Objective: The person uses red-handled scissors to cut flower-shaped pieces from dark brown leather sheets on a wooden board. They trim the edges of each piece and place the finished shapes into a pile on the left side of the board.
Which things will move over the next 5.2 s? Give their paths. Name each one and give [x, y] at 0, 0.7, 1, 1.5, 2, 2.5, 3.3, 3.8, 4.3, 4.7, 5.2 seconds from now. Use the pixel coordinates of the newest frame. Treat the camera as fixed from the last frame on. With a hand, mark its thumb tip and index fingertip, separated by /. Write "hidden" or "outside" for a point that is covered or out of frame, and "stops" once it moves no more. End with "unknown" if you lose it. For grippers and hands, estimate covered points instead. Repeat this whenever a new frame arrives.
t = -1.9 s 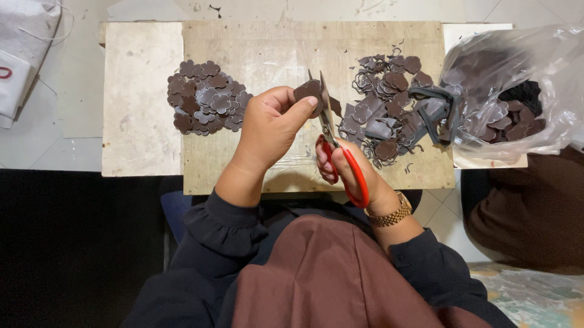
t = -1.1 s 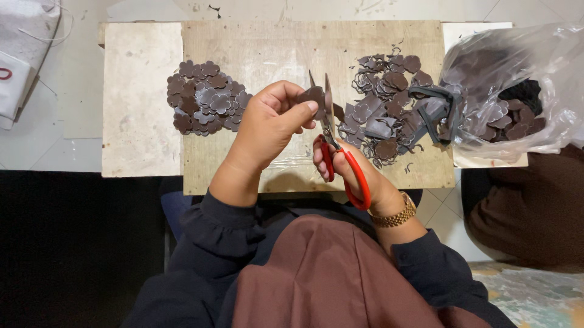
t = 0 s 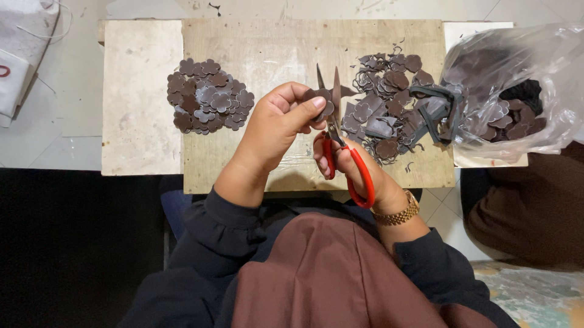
dark brown leather flower piece: [318, 103] [317, 103] [314, 103] [307, 100] [300, 99] [301, 92] [303, 98] stops
left hand: [318, 101]/[320, 103] [316, 100]/[315, 103] [312, 99]/[313, 100] [305, 96]/[306, 99] [301, 96]/[302, 97] [303, 95]/[308, 92] [307, 108]/[299, 86] [306, 102]/[297, 82] [308, 104]/[296, 87] stops
right hand: [345, 150]/[318, 157] [336, 144]/[323, 157] [335, 144]/[325, 159] [332, 146]/[327, 163] [330, 148]/[330, 165] [328, 149]/[317, 154] [334, 158]/[320, 165] [336, 151]/[324, 168] [338, 153]/[321, 168] [339, 157]/[322, 167] [338, 155]/[328, 168]

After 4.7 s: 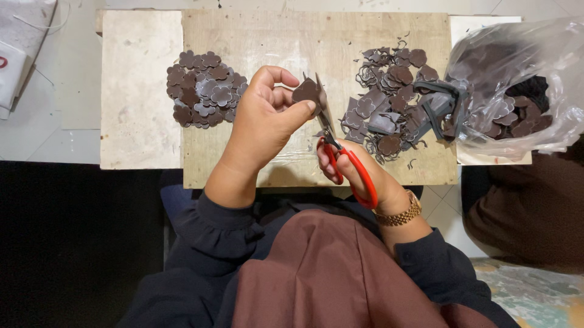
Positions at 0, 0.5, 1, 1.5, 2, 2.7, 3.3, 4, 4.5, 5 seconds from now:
dark brown leather flower piece: [307, 95] [310, 93] [309, 92] [310, 96] [310, 104] [315, 105] [315, 103] [315, 101] [307, 99] [298, 95]
left hand: [309, 103]/[297, 82] [309, 99]/[294, 81] [308, 99]/[294, 81] [311, 104]/[301, 88] [312, 109]/[310, 103] [316, 107]/[314, 109] [315, 99]/[317, 97] [315, 95]/[313, 96] [307, 94]/[311, 94] [302, 91]/[303, 92]
right hand: [342, 154]/[324, 165] [341, 152]/[331, 165] [341, 148]/[325, 164] [335, 151]/[320, 162] [336, 154]/[310, 153] [344, 149]/[314, 154] [342, 148]/[318, 157] [334, 144]/[322, 157] [333, 148]/[327, 160] [328, 149]/[328, 163]

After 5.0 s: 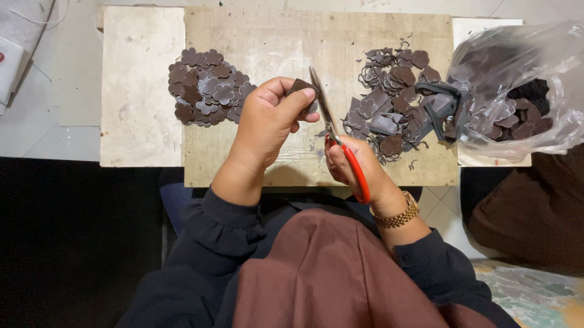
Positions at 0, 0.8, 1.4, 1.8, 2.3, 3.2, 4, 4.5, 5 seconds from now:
left hand: [309, 91]/[310, 93] [317, 96]/[312, 88] [319, 94]/[314, 87] [315, 96]/[313, 94] [315, 100]/[311, 97] [318, 99]/[308, 73] [312, 93]/[301, 71] [309, 94]/[296, 71] [308, 94]/[292, 70]
right hand: [333, 149]/[333, 164] [334, 148]/[318, 159] [338, 141]/[325, 157] [341, 139]/[325, 157] [337, 148]/[322, 161] [334, 148]/[316, 154] [329, 143]/[317, 157] [329, 146]/[320, 159] [332, 149]/[324, 163]

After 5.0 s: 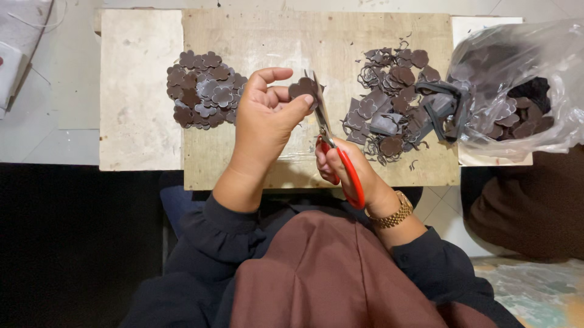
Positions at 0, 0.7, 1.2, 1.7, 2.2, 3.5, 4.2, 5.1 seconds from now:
dark brown leather flower piece: [305, 93] [311, 96] [310, 97] [312, 101] [312, 99] [318, 109] [320, 108] [316, 106]
left hand: [307, 97]/[290, 73] [311, 102]/[294, 76] [309, 101]/[293, 77] [311, 106]/[294, 80] [311, 103]/[296, 78] [317, 113]/[308, 90] [319, 109]/[311, 103] [308, 101]/[308, 99]
right hand: [332, 152]/[324, 166] [335, 151]/[319, 165] [333, 151]/[322, 165] [330, 158]/[313, 160] [332, 155]/[314, 159] [338, 153]/[311, 153] [336, 148]/[318, 156] [333, 151]/[323, 164]

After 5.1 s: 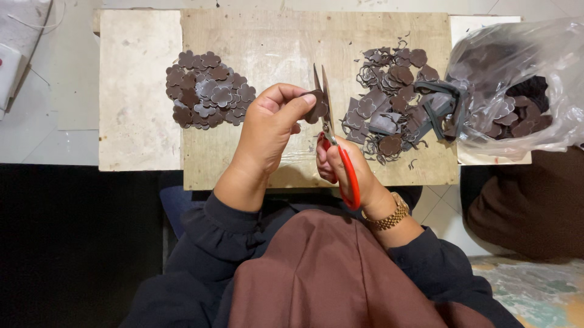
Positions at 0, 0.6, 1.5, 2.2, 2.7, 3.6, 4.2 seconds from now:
dark brown leather flower piece: [315, 105] [309, 107] [294, 97] [295, 102] [293, 100] [302, 96] [301, 95]
left hand: [308, 100]/[307, 97] [303, 96]/[303, 97] [301, 99]/[295, 93] [297, 100]/[294, 107] [295, 98]/[293, 104] [302, 101]/[303, 107] [300, 100]/[301, 106]

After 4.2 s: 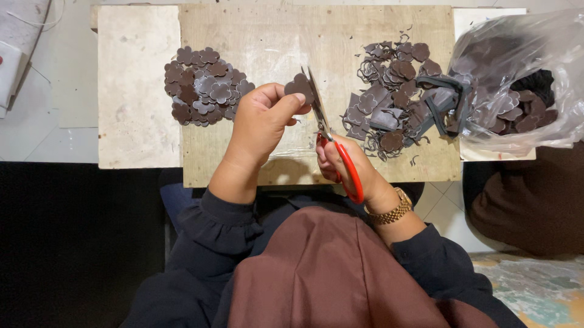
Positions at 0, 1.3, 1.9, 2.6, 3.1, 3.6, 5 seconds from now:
dark brown leather flower piece: [299, 91] [303, 95] [305, 96] [308, 103] [309, 103] [308, 101] [316, 106]
left hand: [299, 96]/[300, 102] [306, 100]/[306, 111] [306, 101]/[304, 114] [310, 106]/[310, 104] [308, 105]/[310, 107] [306, 103]/[306, 102] [317, 104]/[314, 108]
right hand: [328, 143]/[324, 161] [329, 143]/[319, 160] [330, 145]/[321, 160] [333, 150]/[311, 161] [335, 151]/[318, 165] [335, 151]/[319, 163] [331, 145]/[319, 155]

